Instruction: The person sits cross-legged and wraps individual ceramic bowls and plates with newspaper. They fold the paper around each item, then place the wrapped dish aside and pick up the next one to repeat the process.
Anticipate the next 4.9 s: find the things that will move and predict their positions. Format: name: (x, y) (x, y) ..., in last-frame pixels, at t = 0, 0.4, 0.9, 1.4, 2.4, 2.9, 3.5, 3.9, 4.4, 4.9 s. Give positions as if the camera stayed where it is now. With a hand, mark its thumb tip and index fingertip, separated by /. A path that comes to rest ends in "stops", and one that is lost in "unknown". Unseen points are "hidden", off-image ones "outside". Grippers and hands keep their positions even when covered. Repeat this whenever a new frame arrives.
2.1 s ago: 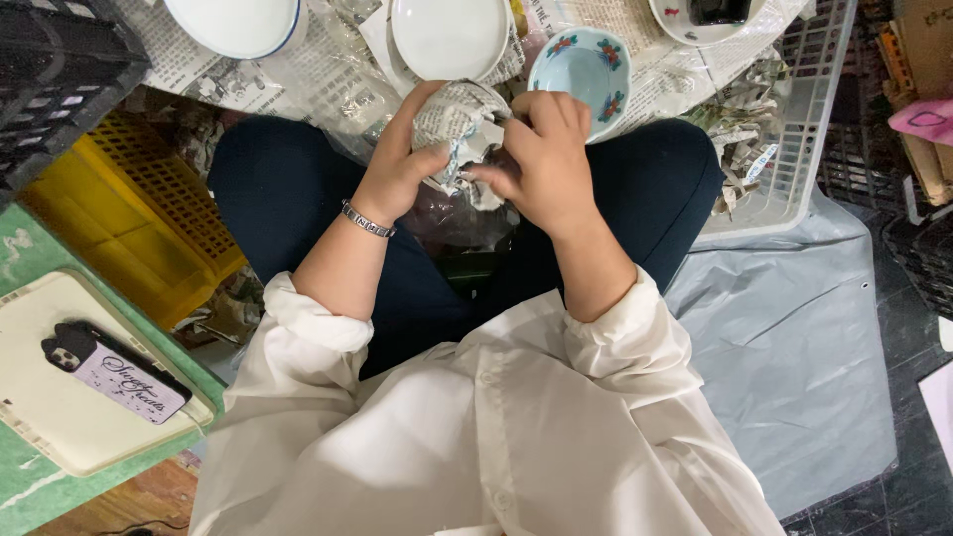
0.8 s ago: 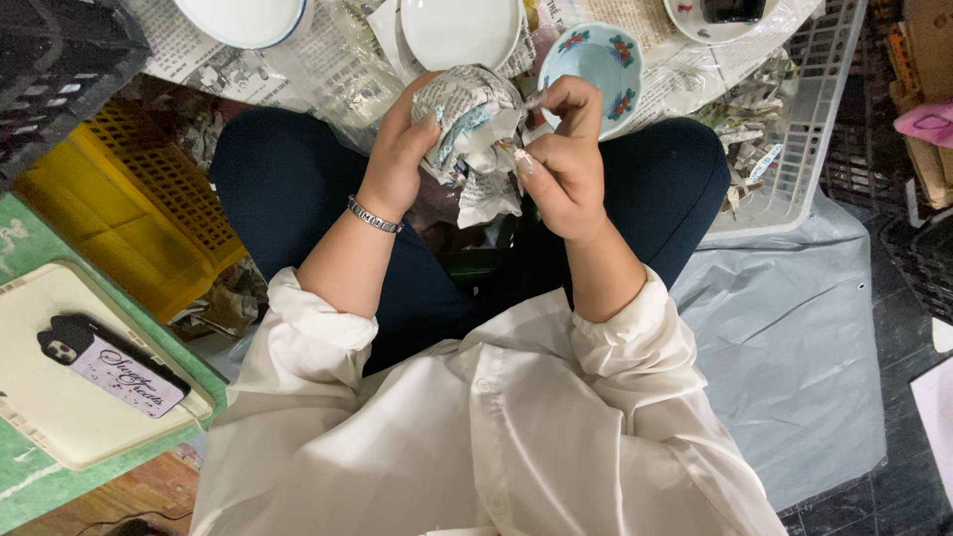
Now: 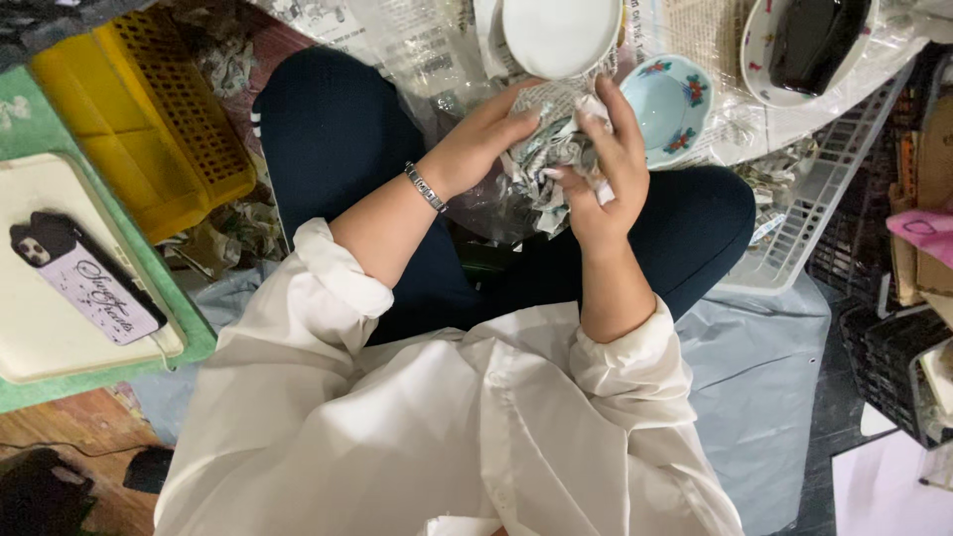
crumpled newspaper sheet with blue and colour print: (554, 146) (561, 121) (518, 78) (542, 107) (581, 131) (533, 114) (536, 109) (561, 109) (565, 88) (590, 89)
left hand: (533, 113)/(557, 79) (489, 70)/(529, 63) (456, 55)/(493, 16) (511, 103)/(514, 36) (473, 75)/(500, 28) (403, 36)/(470, 23) (457, 51)/(505, 30) (503, 96)/(511, 24) (431, 49)/(480, 26) (459, 61)/(500, 32)
right hand: (552, 161)/(583, 110) (680, 171)/(671, 138) (711, 126)/(720, 117) (579, 147)/(592, 145) (735, 164)/(742, 96) (840, 149)/(829, 123) (847, 188)/(933, 155) (519, 226)/(582, 203) (628, 102)/(704, 43) (690, 89)/(732, 53)

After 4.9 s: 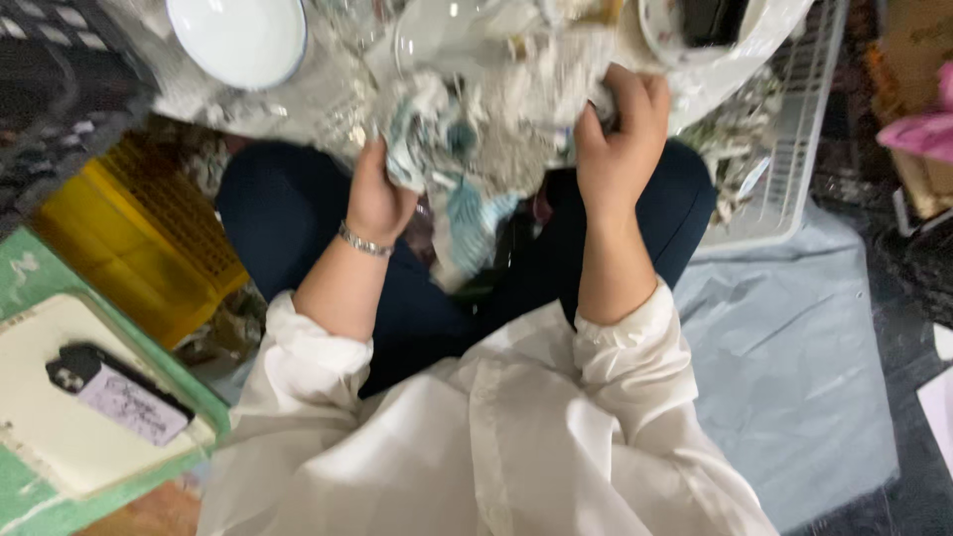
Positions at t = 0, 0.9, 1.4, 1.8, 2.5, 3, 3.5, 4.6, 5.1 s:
crumpled newspaper sheet with blue and colour print: (499, 127) (550, 234) (652, 285) (691, 301) (723, 338) (710, 308) (666, 282) hidden hidden
newspaper piece with blue headline: hidden hidden hidden hidden hidden hidden hidden (411, 180) (504, 188)
left hand: (378, 136)/(409, 101) (518, 252)/(489, 159) (635, 333)/(627, 248) (646, 317)/(656, 262) (663, 357)/(687, 283) (654, 364)/(683, 291) (545, 353)/(533, 251) (425, 211)/(389, 192) (509, 252)/(502, 207)
right hand: (584, 104)/(607, 66) (555, 277)/(639, 218) (676, 294)/(706, 264) (720, 308)/(746, 291) (768, 347)/(803, 338) (785, 311)/(771, 267) (741, 266)/(769, 241) (595, 92)/(641, 41) (538, 188)/(543, 143)

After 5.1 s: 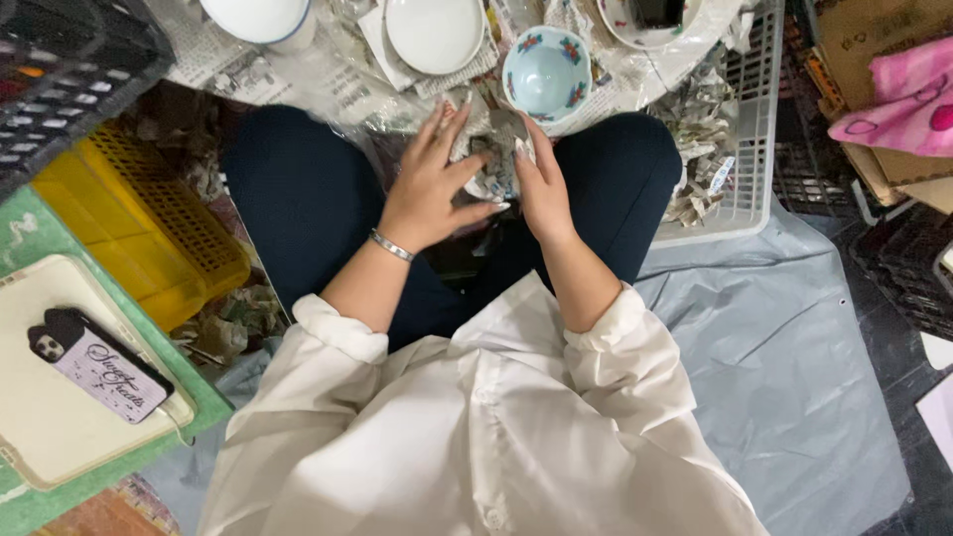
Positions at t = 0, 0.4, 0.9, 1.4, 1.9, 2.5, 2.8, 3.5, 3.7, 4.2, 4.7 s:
newspaper piece with blue headline: (488, 153) (481, 151) (493, 152) (484, 167) (475, 157) (461, 164) (430, 124) (551, 163) (645, 180) (647, 231) (622, 251)
small orange patterned bowl with white inside: hidden hidden hidden hidden (484, 143) (486, 166) (487, 159) (536, 166) (547, 96) (567, 83) (637, 108)
left hand: (496, 203)/(487, 157) (486, 193)/(472, 177) (475, 185)/(444, 123) (448, 149)/(448, 120) (419, 143)/(431, 153) (418, 147)/(385, 106) (519, 212)/(519, 162) (504, 193)/(501, 172) (518, 148)/(513, 139) (550, 127)/(552, 120) (625, 322)/(638, 284)
right hand: (520, 160)/(521, 121) (524, 135)/(514, 100) (530, 136)/(524, 98) (526, 141)/(505, 125) (518, 147)/(504, 125) (528, 151)/(504, 146) (523, 154)/(505, 140) (591, 170)/(582, 146) (703, 206)/(701, 180) (697, 248)/(686, 219) (674, 286)/(665, 263)

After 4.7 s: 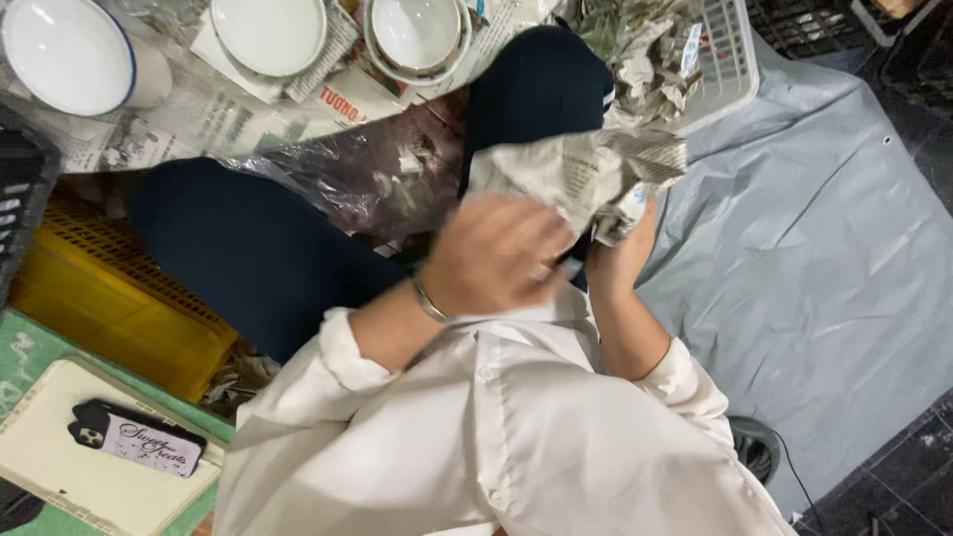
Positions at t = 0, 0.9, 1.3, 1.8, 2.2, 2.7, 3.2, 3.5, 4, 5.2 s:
newspaper piece with blue headline: (581, 179) (570, 190) (562, 215) (563, 208) (550, 226) (550, 220) (549, 214) (568, 211) (578, 194) (523, 196)
left hand: (559, 269)/(561, 225) (522, 311)/(531, 251) (500, 241)/(491, 239) (491, 219)/(483, 225) (482, 242)/(472, 219) (512, 227)/(499, 156) (562, 278)/(578, 216) (568, 266)/(578, 204) (567, 249)/(575, 201) (520, 242)/(525, 195)
right hand: (644, 200)/(630, 178) (598, 272)/(606, 247) (615, 229)/(607, 222) (625, 207)/(619, 194) (624, 206)/(614, 209) (610, 221)/(608, 204) (612, 226)/(620, 212) (612, 273)/(607, 243) (582, 260)/(593, 231) (525, 275)/(515, 226)

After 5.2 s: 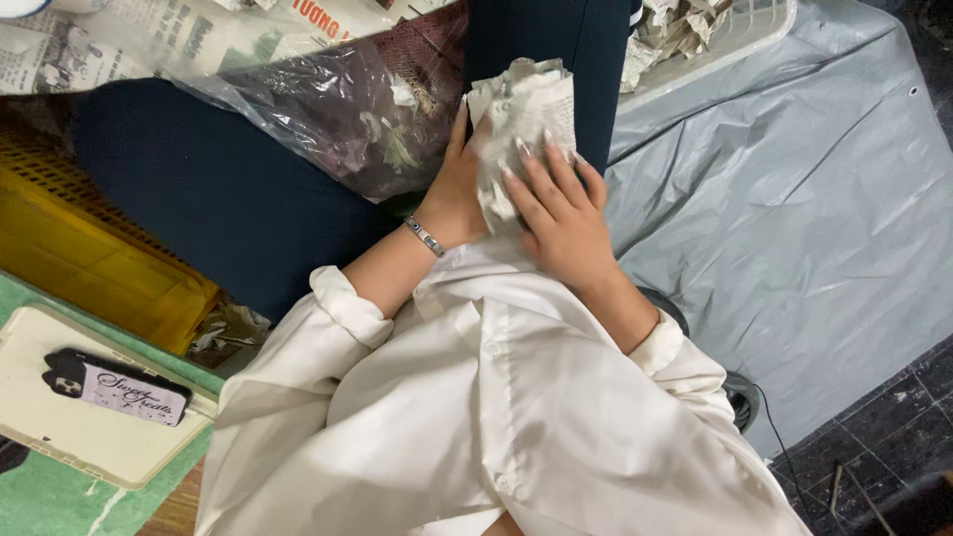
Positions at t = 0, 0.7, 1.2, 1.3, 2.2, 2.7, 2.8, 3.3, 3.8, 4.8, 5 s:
newspaper piece with blue headline: (524, 137) (498, 129) (507, 147) (510, 147) (507, 138) (220, 38) (139, 19) outside outside outside outside
left hand: (520, 190)/(526, 135) (502, 218)/(505, 151) (501, 222)/(504, 142) (495, 246)/(510, 159) (496, 139)/(460, 118) (249, 67)/(261, 60) (171, 32)/(191, 29) outside outside outside/(281, 5) outside
right hand: (524, 228)/(514, 174) (511, 239)/(503, 170) (567, 184)/(541, 161) (561, 191)/(540, 161) (535, 155)/(571, 159) (330, 87)/outside (276, 24)/outside outside outside outside outside

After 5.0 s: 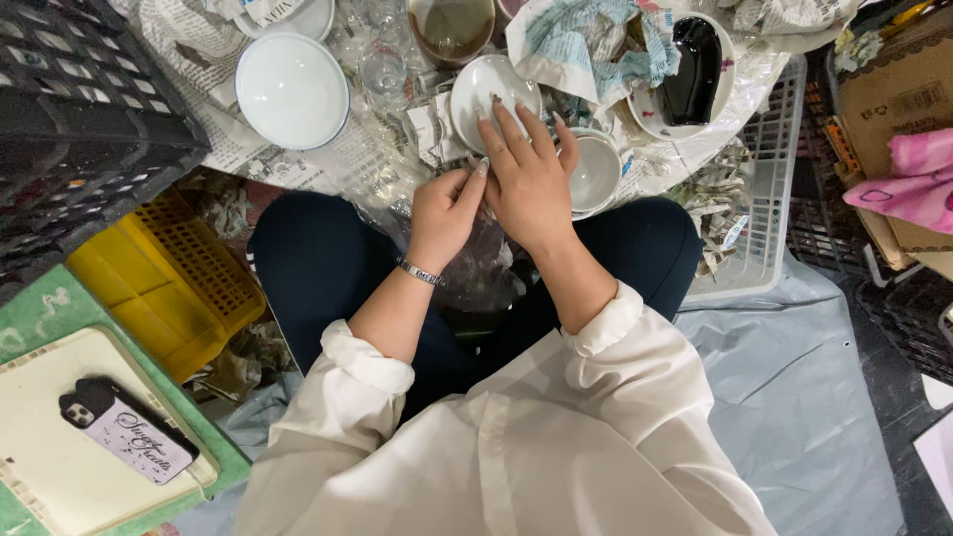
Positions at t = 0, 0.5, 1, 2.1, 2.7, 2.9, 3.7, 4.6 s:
small white saucer: (494, 103) (495, 103) (494, 99) (485, 120) stops
newspaper-wrapped dish with green and yellow print: hidden hidden hidden outside outside outside (600, 320) (639, 356)
left hand: (484, 170)/(483, 196) (484, 169)/(479, 196) (483, 166)/(473, 193) (479, 184)/(483, 197) (475, 184)/(481, 195) (482, 188)/(487, 195) (586, 311)/(577, 255) (612, 331)/(618, 297)
right hand: (488, 169)/(485, 120) (487, 168)/(481, 118) (490, 166)/(479, 116) (527, 47)/(539, 0) outside outside (628, 331)/(652, 303) (642, 369)/(650, 352)

